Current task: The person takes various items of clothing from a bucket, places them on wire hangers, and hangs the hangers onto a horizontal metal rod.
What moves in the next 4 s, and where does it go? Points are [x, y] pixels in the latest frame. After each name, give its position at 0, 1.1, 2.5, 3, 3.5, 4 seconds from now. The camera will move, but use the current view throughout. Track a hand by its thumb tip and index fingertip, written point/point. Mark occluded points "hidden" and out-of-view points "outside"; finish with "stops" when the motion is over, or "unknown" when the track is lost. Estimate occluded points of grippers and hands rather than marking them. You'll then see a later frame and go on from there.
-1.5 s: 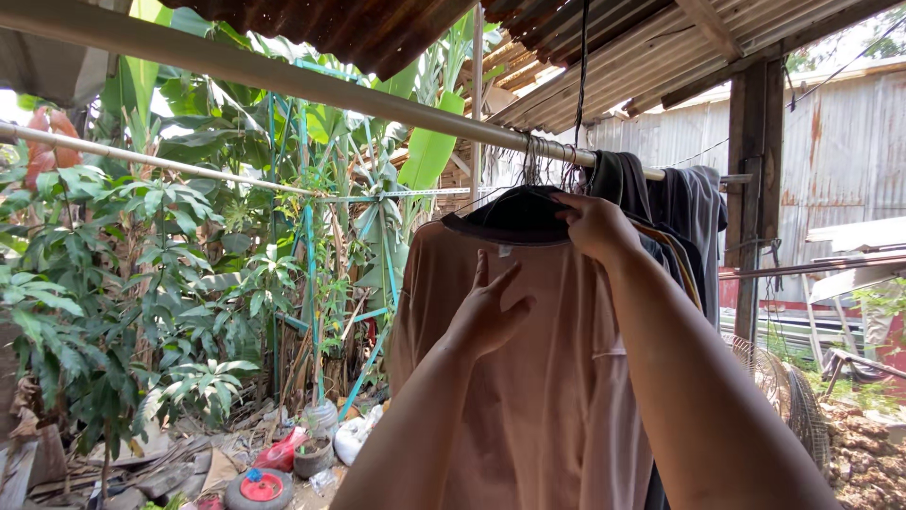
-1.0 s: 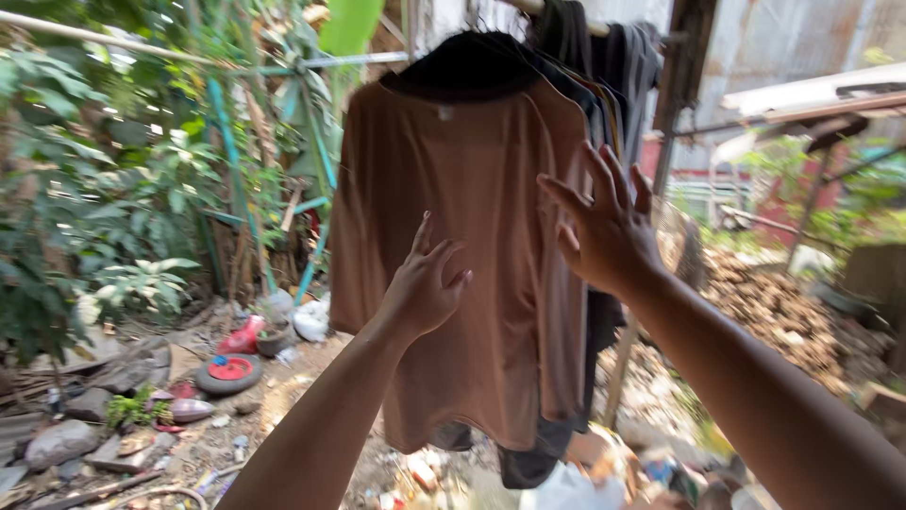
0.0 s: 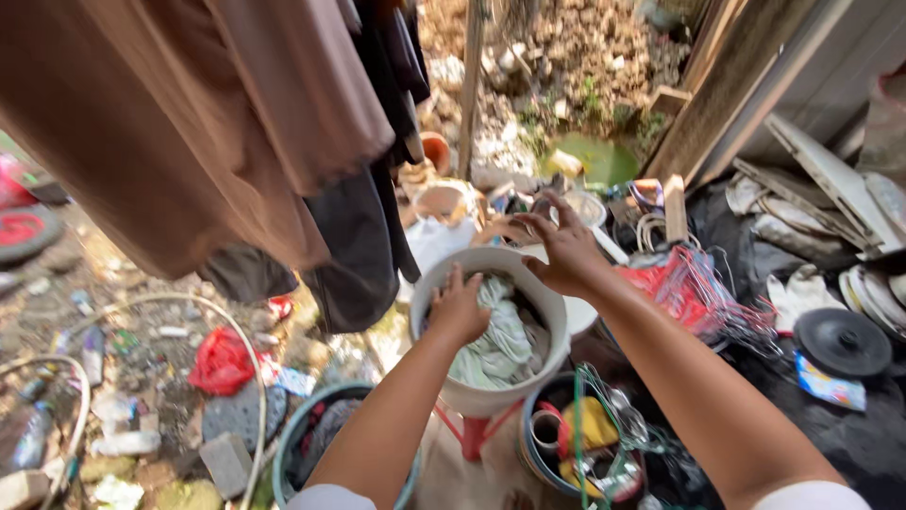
light green striped pants: [495, 344] [518, 313] [506, 346] [510, 333] [478, 352] [503, 327]
left hand: [488, 313]/[477, 275] [441, 329]/[440, 300] [503, 321]/[496, 304] [497, 320]/[487, 297] [493, 276]/[510, 285] [507, 276]/[524, 267]
right hand: [527, 266]/[521, 219] [589, 243]/[574, 239] [518, 331]/[537, 319] [572, 319]/[576, 280] [504, 323]/[507, 308] [501, 261]/[504, 257]

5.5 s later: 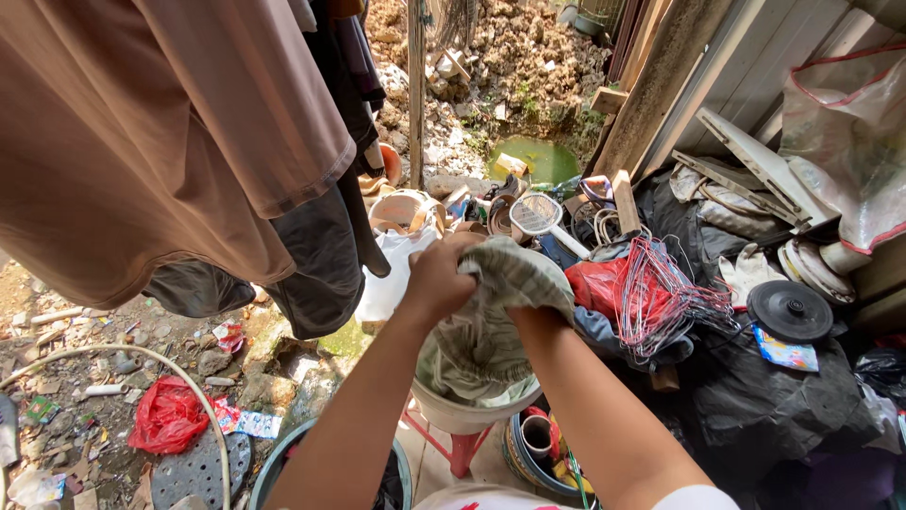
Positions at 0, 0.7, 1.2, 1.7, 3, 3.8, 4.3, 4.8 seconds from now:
light green striped pants: [488, 319] [501, 302] [504, 309] [560, 282] [499, 296] [513, 322] [506, 327] [488, 321]
left hand: [470, 273]/[482, 246] [483, 280]/[491, 245] [518, 269]/[522, 252] [535, 285]/[514, 235] [611, 296]/[609, 252] [365, 301]/[358, 305] [394, 277]/[417, 271] [458, 249]/[457, 259]
right hand: [468, 247]/[470, 237] [484, 239]/[484, 232] [497, 244]/[499, 235] [531, 243]/[523, 238] [502, 284]/[497, 271] [585, 273]/[579, 266] [620, 282]/[627, 272] [532, 277]/[518, 284]

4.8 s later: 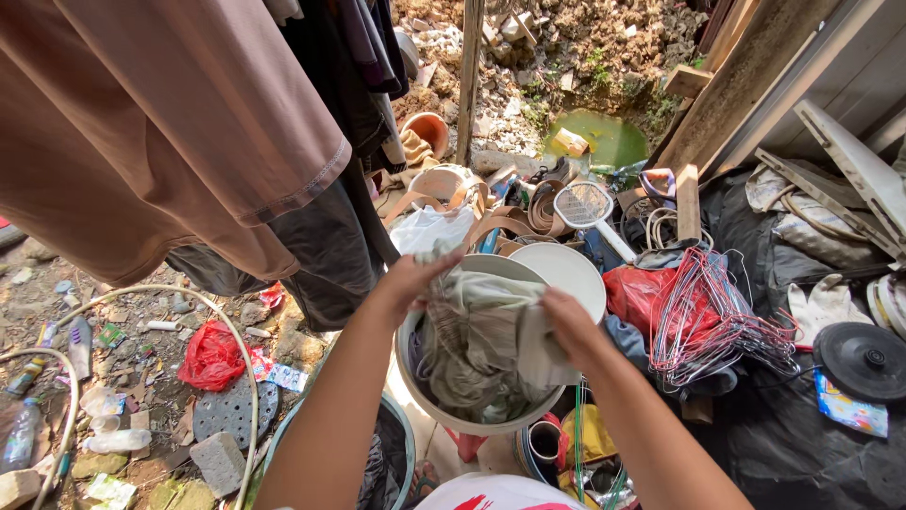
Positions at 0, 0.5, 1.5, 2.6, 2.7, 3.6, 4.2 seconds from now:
light green striped pants: [484, 337] [490, 332] [529, 308] [483, 329] [478, 335] [498, 329] [494, 316]
left hand: [458, 259]/[458, 268] [410, 270]/[413, 255] [416, 290]/[414, 293] [440, 301]/[436, 301] [426, 277]/[424, 280] [475, 292]/[478, 241] [444, 315]/[463, 291]
right hand: [541, 294]/[526, 299] [570, 308]/[590, 277] [572, 246]/[548, 249] [478, 362]/[478, 314] [501, 328]/[494, 310] [507, 307]/[487, 260] [533, 253]/[548, 225]

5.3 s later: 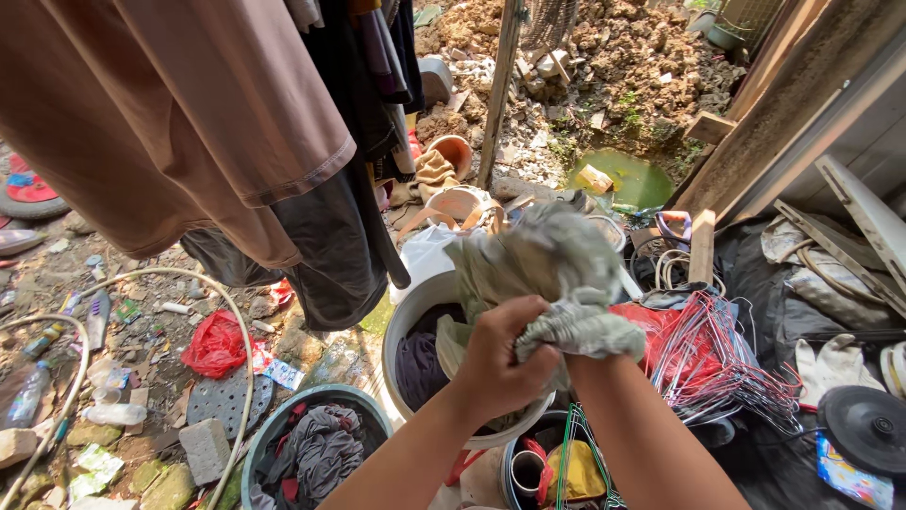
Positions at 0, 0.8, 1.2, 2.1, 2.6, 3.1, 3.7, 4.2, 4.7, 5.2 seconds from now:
light green striped pants: [538, 290] [536, 312] [486, 330] [482, 342] [472, 336] [447, 349] [486, 354] [499, 354] [475, 328] [453, 318]
left hand: [550, 348]/[556, 327] [594, 386]/[609, 365] [447, 287]/[441, 271] [460, 308]/[463, 289] [402, 291]/[428, 295] [412, 300]/[440, 296] [482, 375]/[473, 350] [450, 332]/[454, 317] [420, 253]/[427, 222] [357, 219]/[375, 200]
right hand: [536, 233]/[522, 247] [492, 298]/[493, 298] [498, 311]/[492, 308] [523, 323]/[527, 283] [573, 275]/[549, 271] [474, 319]/[480, 320] [526, 313]/[542, 279] [474, 372]/[497, 336] [522, 281]/[533, 276] [550, 290]/[557, 268]

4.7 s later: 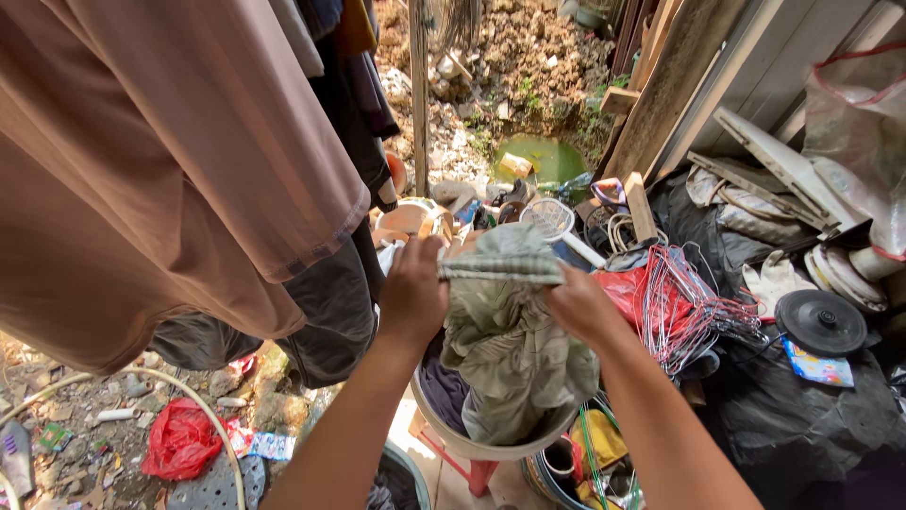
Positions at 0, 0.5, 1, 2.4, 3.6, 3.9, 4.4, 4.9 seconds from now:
light green striped pants: [510, 337] [487, 334] [487, 354] [498, 359] [556, 306] [545, 312] [525, 337] [524, 350]
thin dark wire hanger: hidden hidden hidden hidden [627, 476] [623, 460] outside [598, 468]
left hand: [438, 281]/[439, 249] [364, 265]/[378, 241] [456, 245]/[464, 225] [400, 291]/[397, 270] [591, 364]/[583, 335] [583, 364]/[575, 338] [575, 375]/[558, 350] [499, 357]/[491, 353]
right hand: [537, 280]/[541, 273] [568, 280]/[564, 259] [496, 316]/[496, 265] [601, 311]/[585, 289] [632, 464]/[654, 466] [634, 452]/[627, 457] [631, 502]/[624, 506] [725, 490]/[707, 506]

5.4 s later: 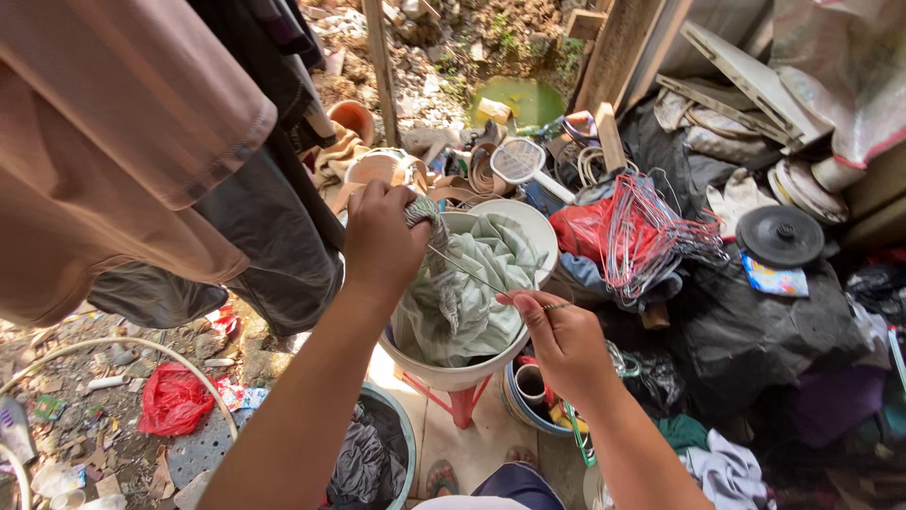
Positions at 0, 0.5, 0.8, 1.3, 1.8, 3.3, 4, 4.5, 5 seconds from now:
light green striped pants: [464, 290] [468, 281] [444, 250] [451, 228] [465, 203] [151, 110] outside outside outside
thin dark wire hanger: [481, 280] [538, 242] [463, 175] [423, 67] outside hidden hidden hidden hidden
left hand: [423, 223]/[410, 201] [487, 181]/[440, 179] [347, 132]/[323, 157] [306, 87]/[300, 110] [314, 36]/[339, 40] unknown
right hand: [522, 299]/[505, 299] [512, 248]/[461, 249] [530, 236]/[525, 218] [524, 88]/[518, 51] outside outside unknown

